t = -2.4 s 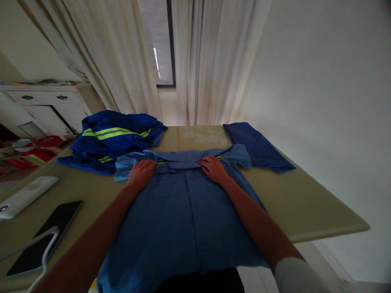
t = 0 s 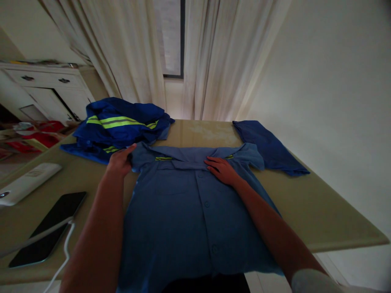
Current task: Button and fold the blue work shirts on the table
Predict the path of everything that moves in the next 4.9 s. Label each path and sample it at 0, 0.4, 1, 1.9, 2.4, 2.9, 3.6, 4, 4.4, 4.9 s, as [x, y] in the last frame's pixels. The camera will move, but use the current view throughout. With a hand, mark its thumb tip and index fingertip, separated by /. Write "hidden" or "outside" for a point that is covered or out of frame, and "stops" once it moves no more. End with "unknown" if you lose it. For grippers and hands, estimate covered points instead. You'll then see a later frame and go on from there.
light blue work shirt: [197, 208] [197, 207] [199, 209] [194, 207] [194, 208] [195, 204] [195, 199] stops
left hand: [135, 146]/[132, 148] [133, 145]/[131, 144] [168, 159]/[168, 160] [149, 185]/[153, 173] [162, 172]/[159, 175] [182, 160]/[176, 150] [183, 159]/[182, 147] [232, 167]/[232, 157] [218, 148]/[218, 148] [213, 154]/[215, 147]
right hand: [208, 167]/[203, 161] [208, 167]/[203, 161] [208, 167]/[204, 161] [208, 166]/[203, 160] [207, 166]/[203, 160] [209, 163]/[207, 157] [251, 157]/[259, 158] [256, 158]/[255, 151] [232, 166]/[225, 170] [232, 162]/[229, 166]

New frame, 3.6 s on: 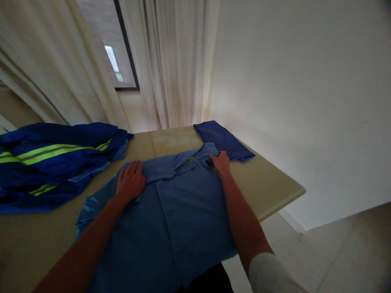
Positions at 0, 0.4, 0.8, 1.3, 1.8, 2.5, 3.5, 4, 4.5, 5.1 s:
light blue work shirt: [166, 212] [166, 210] [164, 210] [165, 211] [166, 212] [167, 214] [168, 214] [168, 215] [170, 214] [166, 225]
left hand: [145, 174]/[144, 162] [196, 168]/[195, 158] [177, 153]/[180, 153] [176, 161]/[177, 153] [184, 164]/[187, 156] [189, 165]/[186, 158] [169, 158]/[170, 154] [172, 168]/[173, 170] [162, 208]/[164, 194] outside
right hand: [211, 154]/[218, 152] [215, 154]/[213, 147] [195, 167]/[189, 172] [193, 163]/[192, 167] [203, 162]/[200, 158] [190, 160]/[190, 154] [182, 160]/[185, 152] [183, 160]/[183, 160] [193, 184]/[190, 173] [247, 237]/[252, 228]

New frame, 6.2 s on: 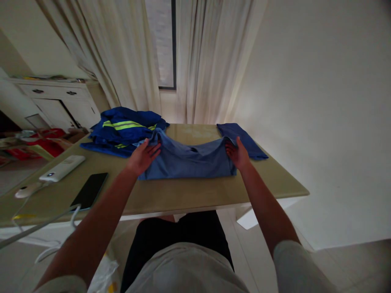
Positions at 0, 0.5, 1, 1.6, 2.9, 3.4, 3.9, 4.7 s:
light blue work shirt: [188, 163] [188, 163] [187, 184] [185, 179] [184, 182] [185, 195] [184, 194] [188, 197]
left hand: [150, 142]/[153, 143] [145, 176]/[140, 171] [150, 170]/[151, 165] [159, 160]/[157, 157] [113, 211]/[111, 207] [115, 228]/[114, 229] [144, 176]/[139, 173] [167, 182]/[170, 177]
right hand: [236, 139]/[228, 145] [230, 174]/[230, 167] [222, 171]/[221, 161] [217, 160]/[217, 159] [254, 197]/[254, 192] [258, 202]/[256, 200] [223, 172]/[228, 164] [218, 183]/[215, 176]

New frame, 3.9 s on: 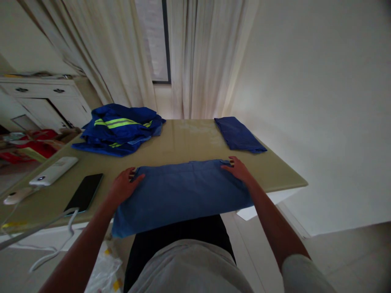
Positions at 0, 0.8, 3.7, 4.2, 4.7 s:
light blue work shirt: [183, 191] [189, 190] [245, 134] stops
dark blue work shirt with reflective stripes: [122, 124] [122, 124] [209, 158] [208, 166] [176, 183]
left hand: [141, 175]/[136, 172] [165, 180]/[169, 175] [201, 144]/[201, 128] [146, 128]/[151, 131] [151, 171]/[151, 161]
right hand: [222, 166]/[227, 159] [218, 178]/[214, 171] unknown

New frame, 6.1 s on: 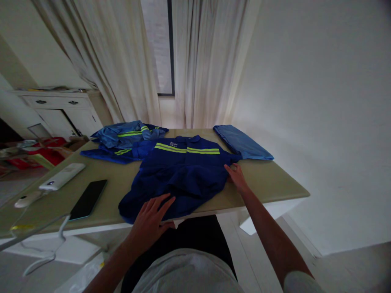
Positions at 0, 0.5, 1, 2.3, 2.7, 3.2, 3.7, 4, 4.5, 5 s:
dark blue work shirt with reflective stripes: [180, 175] [181, 177] [184, 181] [185, 185] [185, 186] [184, 186] [186, 183] [186, 169] [186, 167] [185, 165]
left hand: [171, 220]/[175, 203] [182, 227]/[190, 210] [145, 213]/[141, 207] [154, 222]/[168, 214] [151, 237]/[174, 219] [169, 240]/[177, 231] [176, 172]/[174, 164] [177, 160]/[174, 154] [188, 165]/[185, 167] [193, 174]/[195, 169]
right hand: [224, 166]/[231, 162] [196, 199]/[194, 186] [232, 208]/[231, 193] [197, 232]/[195, 210] [189, 215]/[185, 203] [200, 201]/[197, 203] [196, 176]/[198, 165] [196, 161]/[196, 154] [198, 156]/[200, 153] [199, 154]/[201, 153]

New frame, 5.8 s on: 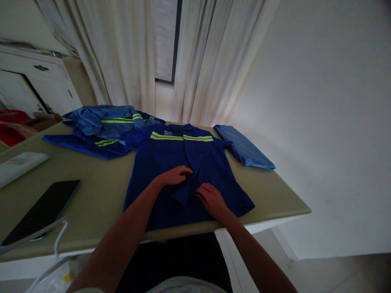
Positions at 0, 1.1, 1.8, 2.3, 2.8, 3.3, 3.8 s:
left hand: [185, 178]/[193, 175] [187, 166]/[185, 166] [185, 170]/[186, 170] [186, 170]/[186, 170] [188, 167]/[187, 169] [186, 169]/[185, 171] [190, 169]/[190, 172]
right hand: [197, 194]/[195, 195] [187, 165]/[188, 164] [189, 169]/[188, 168] [190, 168]/[189, 168] [191, 167]/[190, 166] [191, 170]/[189, 168] [195, 165]/[194, 164]

